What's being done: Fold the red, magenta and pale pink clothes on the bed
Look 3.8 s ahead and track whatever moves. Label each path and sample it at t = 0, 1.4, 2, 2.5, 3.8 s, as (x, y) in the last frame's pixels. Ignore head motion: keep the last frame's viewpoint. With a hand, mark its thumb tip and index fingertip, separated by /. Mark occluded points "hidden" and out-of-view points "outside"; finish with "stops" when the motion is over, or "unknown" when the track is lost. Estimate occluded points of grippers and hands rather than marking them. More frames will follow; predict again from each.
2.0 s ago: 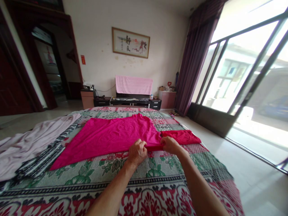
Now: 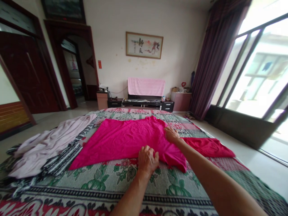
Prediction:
left hand: (157, 153)/(154, 154) (134, 153)/(135, 151) (95, 162)/(97, 159) (93, 160)/(96, 160) (98, 154)/(98, 157)
right hand: (166, 134)/(163, 131) (157, 152)/(153, 149) (158, 156)/(156, 157) (161, 159)/(159, 161) (150, 151)/(149, 154)

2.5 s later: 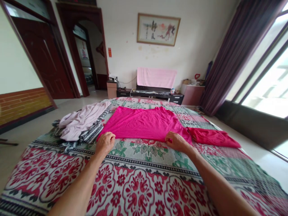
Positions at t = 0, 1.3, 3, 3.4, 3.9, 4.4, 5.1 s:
left hand: (114, 137)/(116, 138) (117, 133)/(116, 136) (115, 135)/(111, 139) (115, 135)/(112, 139) (115, 135)/(112, 140) (127, 136)/(127, 137) (170, 144)/(169, 143)
right hand: (170, 142)/(167, 144) (160, 135)/(159, 138) unknown

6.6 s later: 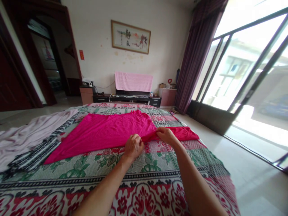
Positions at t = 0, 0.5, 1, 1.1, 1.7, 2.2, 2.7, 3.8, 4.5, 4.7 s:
magenta shirt: (112, 131) (112, 132) (112, 132) (112, 132) (112, 131) (112, 131) (112, 131) (116, 131) stops
left hand: (140, 142)/(141, 143) (138, 139)/(138, 140) (139, 147)/(140, 149) (139, 148)/(140, 150) (138, 146)/(141, 147) (139, 149)/(140, 150) (137, 145)/(138, 146) (88, 149)/(96, 146) (69, 153)/(75, 151) (65, 154)/(69, 152)

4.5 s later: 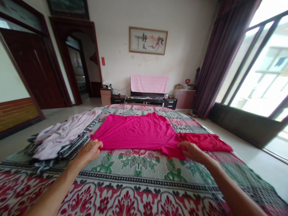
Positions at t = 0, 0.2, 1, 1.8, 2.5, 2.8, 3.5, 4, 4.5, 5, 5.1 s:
magenta shirt: (139, 132) (138, 132) (138, 126) (138, 125) (137, 129) stops
left hand: (97, 149)/(101, 148) (94, 149)/(97, 148) (101, 126)/(102, 123) (96, 137)/(99, 137) (91, 134)/(93, 134) (94, 136)/(94, 138) (104, 139)/(102, 134) (104, 139)/(102, 134) (111, 142)/(111, 135) (106, 137)/(105, 133) (102, 135)/(102, 132)
right hand: (184, 151)/(177, 148) (181, 149)/(176, 148) (171, 123)/(168, 123) (174, 136)/(169, 135) (178, 139)/(175, 142) unknown

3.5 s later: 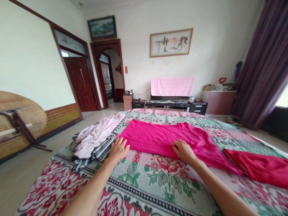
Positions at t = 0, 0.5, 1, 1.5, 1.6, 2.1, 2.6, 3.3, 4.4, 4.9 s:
magenta shirt: (163, 139) (162, 139) (163, 139) (162, 139) (162, 139) (162, 140) (158, 139) stops
left hand: (128, 145)/(126, 140) (128, 145)/(126, 139) (135, 149)/(135, 142) (130, 144)/(129, 139) (127, 140)/(127, 137) (122, 140)/(121, 136) (137, 149)/(137, 146) (214, 181)/(210, 170) (214, 181)/(209, 169) unknown
right hand: (174, 146)/(173, 148) (173, 147)/(169, 143) (165, 151)/(160, 148) (164, 151)/(160, 148) (164, 152)/(160, 148) (165, 153)/(160, 148) (199, 147)/(193, 144) (227, 156)/(224, 157) (242, 175)/(240, 174) (252, 178)/(239, 173)

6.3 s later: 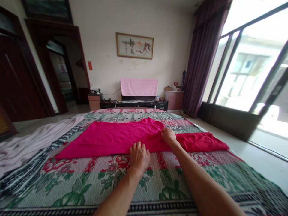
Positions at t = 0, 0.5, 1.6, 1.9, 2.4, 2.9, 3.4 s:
left hand: (147, 150)/(145, 147) (143, 138)/(142, 137) (143, 136)/(141, 130) (147, 139)/(148, 140) (145, 141)/(146, 138) (76, 159)/(84, 153) (70, 157)/(78, 154)
right hand: (163, 133)/(161, 134) (164, 134)/(162, 132) (162, 133)/(162, 131) (160, 132)/(157, 131) (158, 135)/(157, 136) (155, 133)/(152, 132) (166, 151)/(160, 146)

